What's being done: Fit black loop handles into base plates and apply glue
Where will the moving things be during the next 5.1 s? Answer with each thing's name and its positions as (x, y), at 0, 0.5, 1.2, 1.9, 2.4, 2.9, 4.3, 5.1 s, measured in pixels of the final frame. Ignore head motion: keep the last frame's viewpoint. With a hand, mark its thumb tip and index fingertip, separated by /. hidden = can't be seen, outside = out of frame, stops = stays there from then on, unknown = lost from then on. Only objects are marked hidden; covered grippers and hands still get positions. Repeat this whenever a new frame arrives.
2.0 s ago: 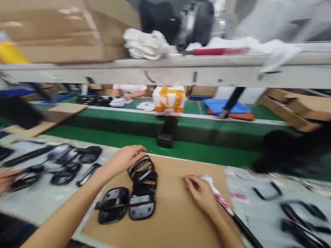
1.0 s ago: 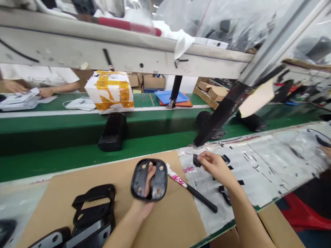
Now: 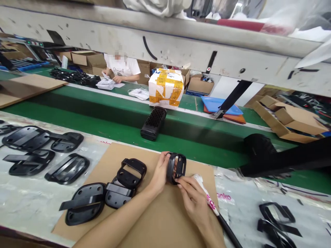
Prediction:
black plastic base plate: (176, 168) (175, 181) (182, 188) (183, 191) (186, 193) (185, 193) (182, 193) (175, 178)
black loop handle strap: (179, 169) (179, 184) (183, 195) (189, 198) (194, 200) (192, 199) (188, 198) (181, 180)
left hand: (172, 154)/(171, 156) (172, 161)/(172, 170) (182, 171)/(183, 176) (180, 169)/(179, 181) (181, 171)/(181, 181) (181, 170)/(180, 182) (178, 166)/(176, 183) (169, 161)/(167, 177)
right hand: (182, 187)/(175, 181) (188, 181)/(190, 168) (188, 179)/(183, 171) (186, 181)/(184, 172) unknown

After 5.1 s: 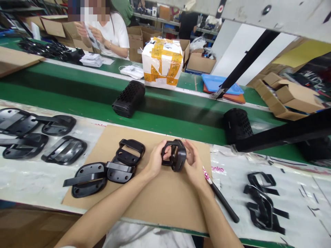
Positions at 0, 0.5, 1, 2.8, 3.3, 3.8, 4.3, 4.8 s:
black plastic base plate: (173, 154) (185, 177) (185, 173) (175, 158) (174, 158) (172, 160) (172, 161) (177, 155)
black loop handle strap: (179, 157) (191, 178) (190, 173) (178, 158) (178, 157) (170, 161) (170, 162) (180, 154)
hammer with white-wrapped head: (213, 185) (213, 185) (213, 185) (193, 188) (190, 188) (190, 184) (191, 180) (201, 172)
left hand: (166, 139)/(166, 154) (185, 195)/(179, 197) (188, 183)/(177, 185) (173, 147)/(169, 158) (173, 147)/(168, 158) (169, 141)/(163, 152) (168, 139)/(171, 147) (175, 148)/(170, 157)

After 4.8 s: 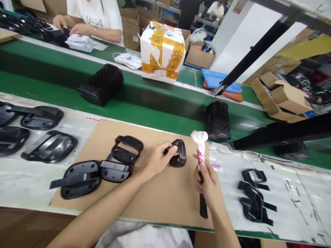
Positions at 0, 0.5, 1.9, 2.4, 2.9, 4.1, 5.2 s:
black plastic base plate: (177, 153) (177, 153) (183, 166) (182, 172) (178, 163) (175, 151) (170, 153)
black loop handle strap: (181, 153) (181, 153) (190, 166) (188, 172) (179, 166) (179, 151) (173, 152)
hammer with white-wrapped head: (201, 171) (192, 183) hidden (207, 178) (207, 178) (189, 181) (196, 178)
left hand: (176, 146)/(170, 155) (176, 146)/(168, 155) (181, 182)/(169, 185) (181, 184)/(165, 187) (175, 156)/(162, 165) (172, 141)/(169, 152) (167, 139)/(163, 149)
right hand: (200, 161)/(193, 158) (191, 178)/(185, 169) (175, 151)/(170, 149) (173, 156)/(168, 157) (174, 153)/(168, 150) (188, 174)/(188, 164) (189, 175)/(189, 163)

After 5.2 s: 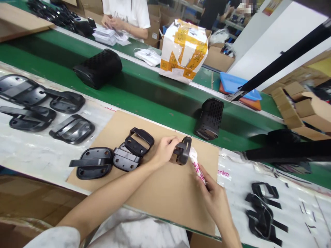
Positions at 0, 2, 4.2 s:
black plastic base plate: (182, 151) (205, 205) (183, 152)
black loop handle strap: (184, 151) (214, 210) (186, 152)
hammer with white-wrapped head: (203, 180) (213, 172) (196, 184)
left hand: (180, 137)/(175, 146) (197, 224)/(172, 214) (180, 142)/(176, 150)
right hand: (197, 176)/(197, 165) (192, 173)/(185, 169) (196, 186)/(194, 178)

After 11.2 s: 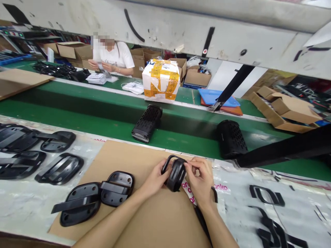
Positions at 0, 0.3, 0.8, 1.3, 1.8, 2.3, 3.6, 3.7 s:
black plastic base plate: (174, 174) (175, 176) (173, 180) (175, 185) (176, 184) (190, 173) (181, 186) (179, 185)
black loop handle strap: (177, 175) (179, 181) (174, 186) (181, 190) (182, 189) (196, 179) (185, 191) (182, 189)
left hand: (176, 166)/(176, 166) (174, 167)/(173, 169) (173, 163)/(172, 171) (171, 163)/(171, 174) (172, 163)/(171, 175) (175, 168)/(178, 175) (170, 167)/(170, 183) (170, 166)/(170, 182)
right hand: (187, 163)/(187, 163) (181, 167)/(177, 159) (178, 170)/(174, 163) (176, 171)/(174, 166) (176, 171)/(174, 166) (192, 159)/(192, 157) (177, 170)/(175, 167) (176, 168)/(174, 166)

